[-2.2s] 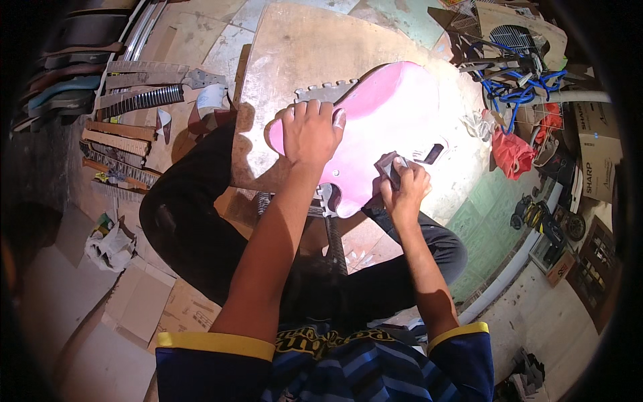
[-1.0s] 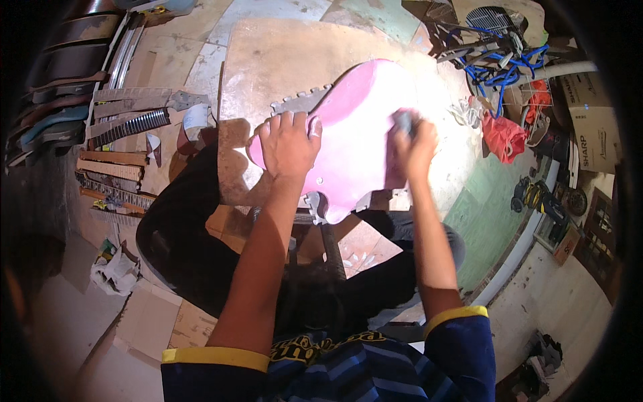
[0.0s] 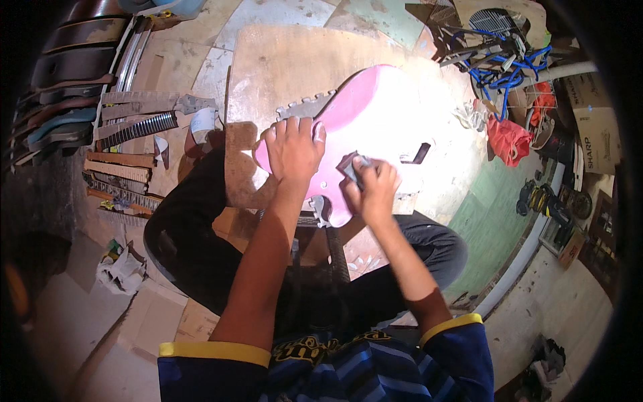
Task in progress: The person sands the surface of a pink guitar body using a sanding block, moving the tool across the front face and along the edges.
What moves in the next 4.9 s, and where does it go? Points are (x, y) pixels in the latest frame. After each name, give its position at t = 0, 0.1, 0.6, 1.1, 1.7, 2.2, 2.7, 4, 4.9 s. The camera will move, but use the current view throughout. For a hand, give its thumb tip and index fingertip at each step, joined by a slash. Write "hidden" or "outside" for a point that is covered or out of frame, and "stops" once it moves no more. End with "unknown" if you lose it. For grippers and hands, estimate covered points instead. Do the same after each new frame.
gray sanding block: (357, 170) (387, 140) (385, 125) (343, 148) (380, 127) (344, 170) (331, 227) (442, 209) (432, 204)
left hand: (320, 128)/(306, 126) (324, 125)/(310, 122) (323, 131)/(312, 126) (316, 127)/(309, 123) (320, 126)/(314, 121) (311, 129)/(304, 123) (310, 120)/(297, 99) (312, 136)/(291, 107) (390, 214)/(397, 190)
right hand: (351, 183)/(357, 161) (381, 152)/(390, 132) (380, 136)/(390, 118) (339, 165)/(345, 144) (376, 141)/(386, 123) (340, 186)/(340, 165) (324, 244)/(331, 224) (440, 208)/(449, 195) (433, 206)/(439, 192)

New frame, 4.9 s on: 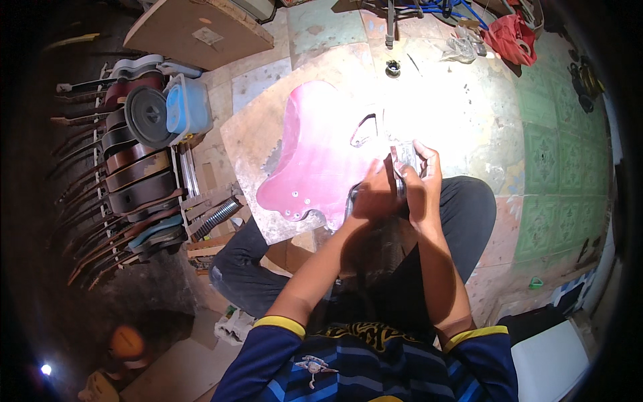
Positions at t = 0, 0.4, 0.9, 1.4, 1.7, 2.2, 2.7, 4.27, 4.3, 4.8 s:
left hand: (406, 196)/(402, 169) (274, 174)/(251, 173) (333, 173)/(308, 157) (396, 196)/(380, 168) (259, 189)/(242, 187) (393, 149)/(371, 124) (381, 157)/(367, 135) (327, 169)/(306, 152) (341, 171)/(320, 153) (309, 156)/(282, 145)

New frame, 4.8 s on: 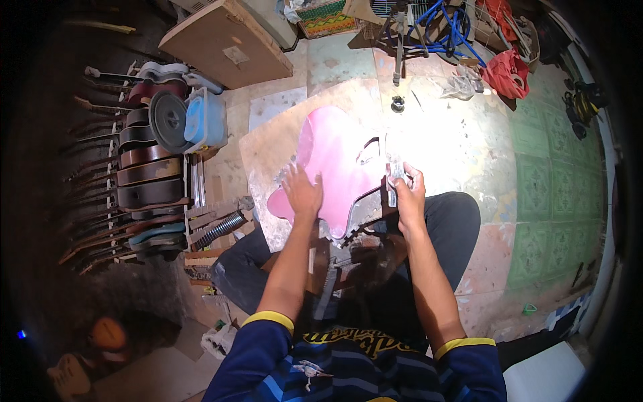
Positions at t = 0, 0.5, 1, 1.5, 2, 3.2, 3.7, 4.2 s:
gray sanding block: (395, 179) (398, 180) (399, 180) (403, 179) (402, 164) (384, 157) (371, 170) (377, 160)
left hand: (318, 174)/(295, 162) (335, 169)/(312, 150) (341, 172)/(318, 149) (370, 194)/(355, 166) (305, 192)/(290, 193) (322, 186)/(299, 186) stops
right hand: (392, 179)/(400, 166) (396, 177)/(403, 165) (397, 177)/(404, 165) (399, 177)/(410, 166) (397, 171)/(409, 151) (379, 170)/(383, 150) (369, 182)/(368, 161) (373, 169)/(378, 151)

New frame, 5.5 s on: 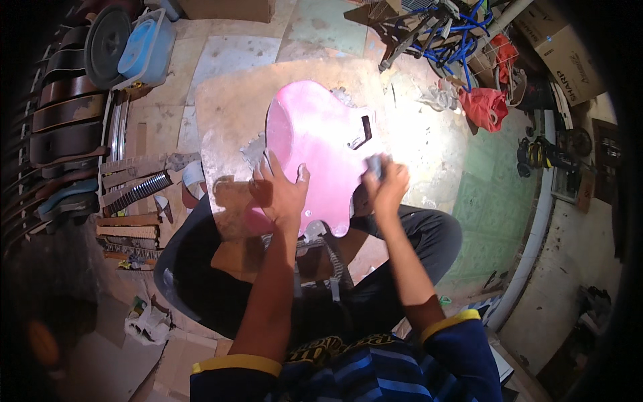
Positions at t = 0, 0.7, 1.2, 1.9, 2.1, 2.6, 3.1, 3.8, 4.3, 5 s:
gray sanding block: (376, 167) (382, 170) (389, 158) (385, 153) (358, 174) (380, 147) (353, 174) (371, 153) (382, 149) (355, 179)
left hand: (302, 169)/(268, 153) (299, 169)/(268, 153) (301, 169)/(268, 154) (303, 170)/(271, 155) (300, 169)/(267, 153) (303, 170)/(270, 154) (302, 170)/(270, 154) (302, 168)/(273, 150) (303, 170)/(284, 149) (301, 168)/(281, 147)
right hand: (368, 174)/(381, 158) (372, 181)/(383, 164) (382, 168)/(392, 148) (378, 164)/(390, 147) (356, 186)/(363, 164) (375, 157)/(387, 139) (353, 183)/(360, 161) (368, 163)/(378, 144) (376, 157)/(387, 139) (350, 189)/(359, 169)

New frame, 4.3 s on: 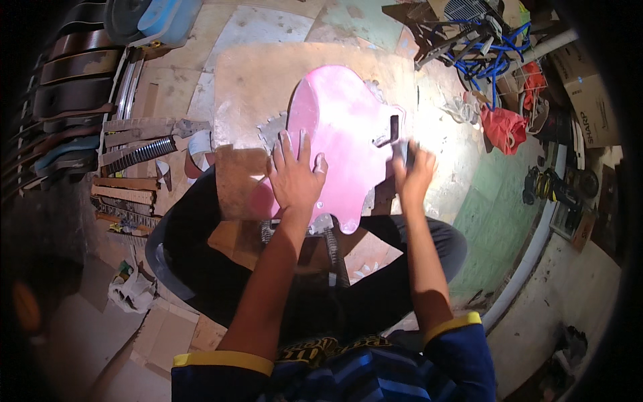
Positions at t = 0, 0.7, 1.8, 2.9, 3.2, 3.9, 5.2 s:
gray sanding block: (403, 151) (370, 177) (377, 177) (414, 166) (412, 164) (405, 154) (408, 139)
right hand: (395, 158)/(409, 142) (364, 186)/(377, 167) (373, 188)/(386, 172) (406, 167)/(423, 161) (394, 174)/(411, 163) (396, 160)/(413, 146) (401, 148)/(416, 132)

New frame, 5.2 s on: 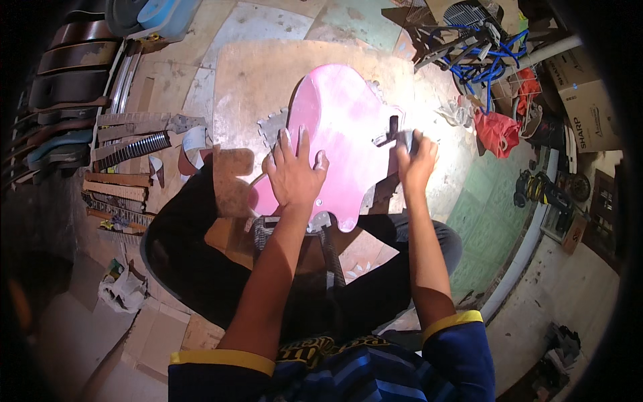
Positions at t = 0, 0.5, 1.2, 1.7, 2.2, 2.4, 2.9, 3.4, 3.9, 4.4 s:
gray sanding block: (407, 141) (403, 160) (400, 146) (403, 149) (405, 120) (398, 153) (389, 170) (400, 144) (361, 179) (402, 148)
right hand: (400, 149)/(415, 134) (398, 164)/(408, 146) (397, 158)/(406, 137) (404, 160)/(402, 139) (406, 133)/(408, 110) (399, 164)/(403, 144) (384, 182)/(393, 160) (378, 164)/(392, 147) (364, 181)/(375, 164) (392, 158)/(407, 144)

